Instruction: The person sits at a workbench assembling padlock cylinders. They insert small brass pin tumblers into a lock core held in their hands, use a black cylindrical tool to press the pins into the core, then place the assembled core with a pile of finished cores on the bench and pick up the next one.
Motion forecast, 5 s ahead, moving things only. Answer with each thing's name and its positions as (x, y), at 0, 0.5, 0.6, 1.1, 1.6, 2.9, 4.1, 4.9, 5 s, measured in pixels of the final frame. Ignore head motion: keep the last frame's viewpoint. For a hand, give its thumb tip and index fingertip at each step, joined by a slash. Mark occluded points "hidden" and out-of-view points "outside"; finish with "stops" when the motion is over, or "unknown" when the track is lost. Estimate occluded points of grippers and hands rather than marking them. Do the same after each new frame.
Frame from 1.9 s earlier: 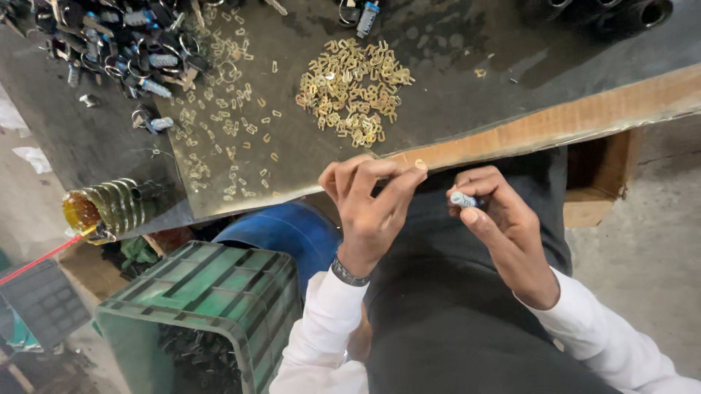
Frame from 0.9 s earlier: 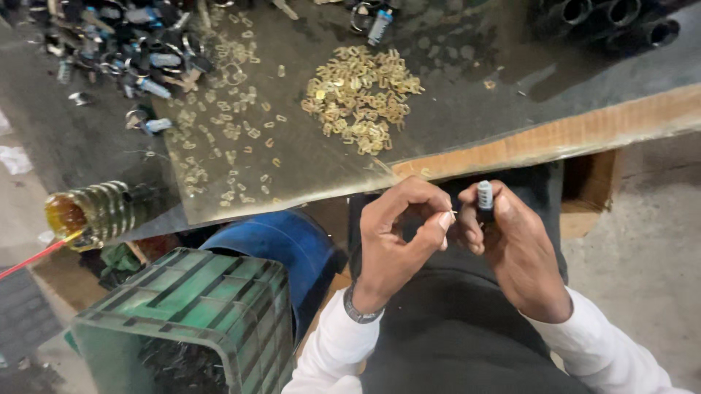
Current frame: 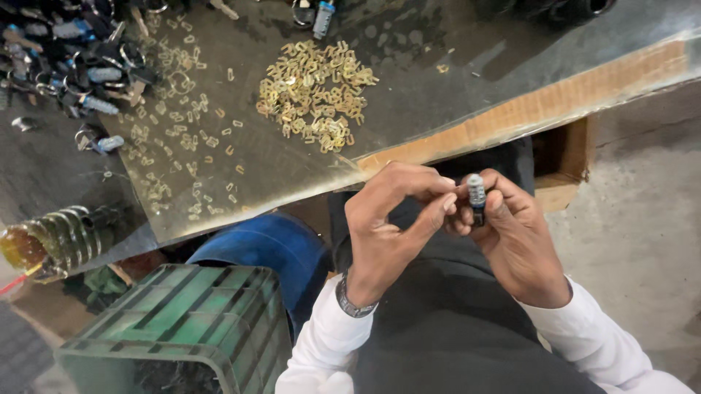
grey lock core with key: (476, 195) (466, 196) (464, 195) (467, 211) (434, 228) (474, 209) hidden hidden hidden
grey lock core with key: (323, 19) (323, 19) (323, 19) (323, 19) (323, 19) hidden hidden (474, 192) (468, 187)
black cylindrical lock housing: (589, 7) (589, 7) (589, 7) (589, 7) (589, 7) (508, 213) hidden hidden hidden
left hand: (447, 197)/(441, 182) (446, 198)/(441, 190) (447, 199)/(442, 188) (451, 220)/(445, 183) (440, 237)/(440, 218) (455, 211)/(449, 200) unknown
right hand: (502, 191)/(469, 197) (480, 202)/(466, 195) (476, 203)/(467, 197) (473, 213)/(472, 210) (597, 68)/(646, 28) (527, 190)/(521, 198) (527, 205)/(530, 189) (478, 193)/(451, 198) (476, 193)/(449, 195)

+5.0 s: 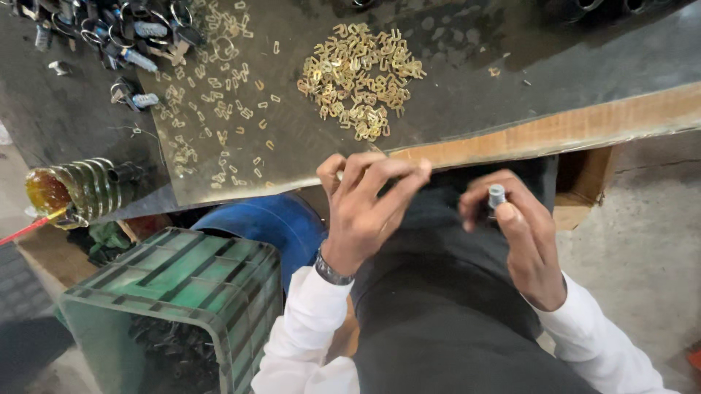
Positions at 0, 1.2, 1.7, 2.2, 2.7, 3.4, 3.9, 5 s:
grey lock core with key: (496, 197) (483, 192) (475, 205) (474, 204) (439, 226) (438, 180) (466, 200) (487, 212)
black cylindrical lock housing: hidden hidden hidden hidden hidden (672, 94) (551, 192) (533, 213)
small brass tumbler: (425, 169) (450, 194) (463, 198) (466, 202) hidden hidden hidden hidden
left hand: (422, 184)/(426, 163) (440, 199)/(435, 181) (456, 205)/(449, 196) (461, 213)/(456, 201) (454, 238)/(447, 219) (426, 205)/(451, 170) (442, 218)/(457, 221) (466, 215)/(457, 202)
right hand: (504, 204)/(473, 201) (504, 199)/(485, 186) (486, 217)/(493, 207) (478, 221)/(491, 212) (585, 149)/(633, 124) (591, 130)/(676, 99) (583, 211)/(573, 167) (530, 193)/(538, 201)

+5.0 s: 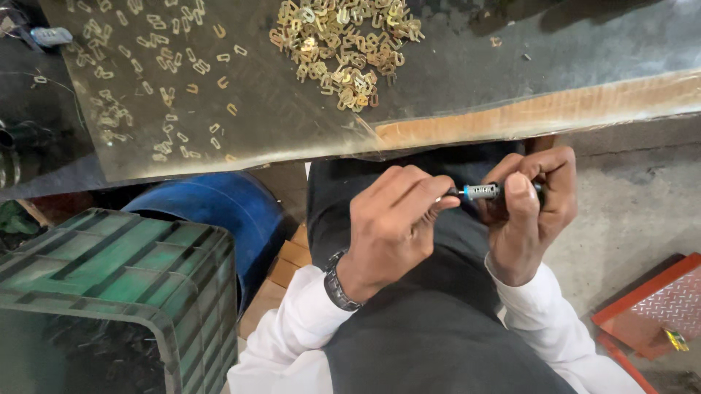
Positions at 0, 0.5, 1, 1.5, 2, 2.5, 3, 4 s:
grey lock core with key: hidden hidden hidden outside (469, 170) (510, 148) (476, 155) (485, 160)
left hand: (456, 196)/(449, 182) (524, 238)/(539, 217) unknown
right hand: (520, 175)/(523, 183) (546, 201)/(538, 218) (581, 158)/(568, 153) (493, 176)/(502, 149) (468, 182)/(438, 168) (508, 159)/(486, 147) (481, 167)/(461, 142) (505, 164)/(465, 161)

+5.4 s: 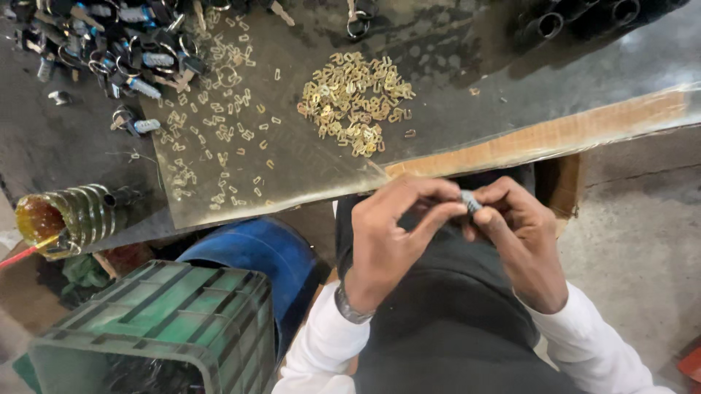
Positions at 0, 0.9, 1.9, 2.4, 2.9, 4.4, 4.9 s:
grey lock core with key: (470, 202) (403, 222) (408, 212) (446, 219) (467, 208) hidden hidden
black cylindrical lock housing: hidden hidden (547, 147) (529, 192) (521, 205) hidden hidden
left hand: (459, 209)/(453, 191) (409, 229)/(419, 211) (396, 217)/(426, 207) (410, 215)/(425, 245) (446, 216)/(466, 233) (432, 175)/(430, 146) (370, 35)/(371, 23)
right hand: (478, 211)/(475, 209) (500, 356)/(552, 346) (519, 158)/(584, 140) (543, 222)/(550, 170) (553, 190)/(545, 180) (674, 219)/(656, 196) outside

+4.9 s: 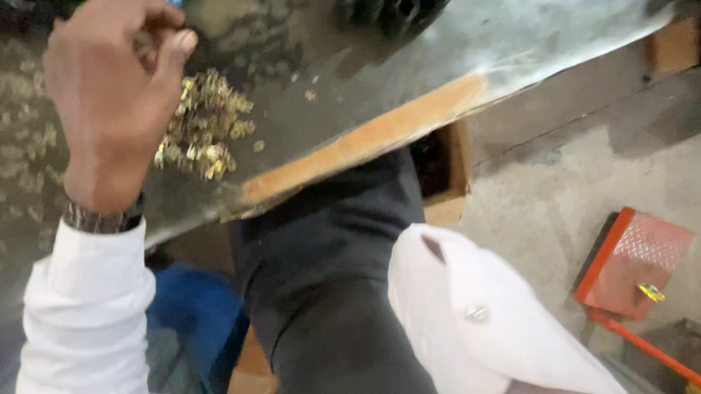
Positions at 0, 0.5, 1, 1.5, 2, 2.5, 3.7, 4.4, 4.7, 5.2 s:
grey lock core with key: (175, 5) outside outside (410, 205) (392, 192) (356, 188) (337, 200) (336, 217) (286, 236) (297, 222)
black cylindrical lock housing: outside outside outside outside outside outside outside outside outside (447, 4)
small brass tumbler: hidden hidden hidden hidden hidden (277, 200) (295, 193) hidden hidden hidden
left hand: (170, 43)/(165, 29) (145, 37)/(131, 28) (165, 4)/outside (383, 232)/(368, 208) (288, 190)/(249, 147) (272, 205)/(263, 198) (284, 200)/(277, 189) (317, 221)/(311, 199) (283, 244)/(290, 225) (300, 228)/(306, 204)
right hand: outside/(631, 389) outside (397, 327)/(384, 318) (415, 228)/(381, 167) (400, 197)/(374, 194) (360, 196)/(360, 186) (339, 204)/(339, 195) (338, 230)/(346, 217) (408, 133)/(425, 116) (442, 39)/(466, 9)

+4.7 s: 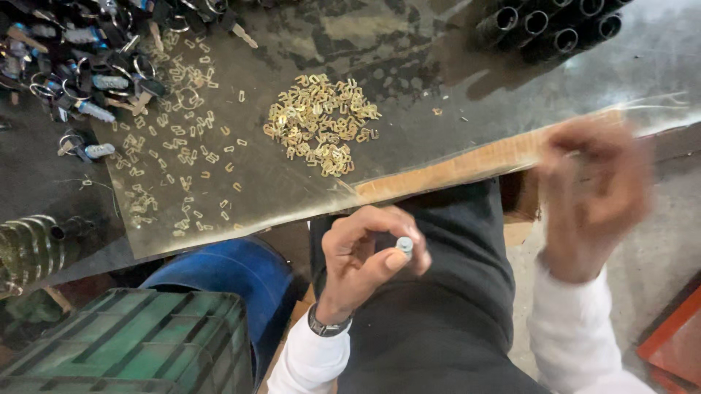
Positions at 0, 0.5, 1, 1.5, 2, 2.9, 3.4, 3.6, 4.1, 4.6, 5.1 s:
grey lock core with key: (404, 246) (409, 233) (422, 213) (444, 231) (466, 246) hidden hidden hidden hidden hidden hidden
grey lock core with key: hidden hidden hidden hidden hidden hidden hidden hidden (412, 174) (473, 205) (471, 224)
black cylindrical lock housing: (600, 30) (601, 38) (516, 202) (481, 231) (493, 240) hidden hidden hidden hidden hidden hidden
left hand: (409, 255)/(412, 238) (418, 241)/(424, 220) (406, 232)/(426, 231) (431, 241)/(425, 227) (449, 260)/(452, 244) (430, 225)/(433, 211) unknown
right hand: (540, 166)/(560, 151) (582, 71)/(618, 44) (545, 211)/(523, 197) (508, 206)/(502, 212) (483, 214)/(487, 227) outside (521, 292)/(493, 304) (470, 245)/(457, 257) (449, 198)/(409, 194) (475, 240)/(450, 220) (474, 232)/(445, 239)

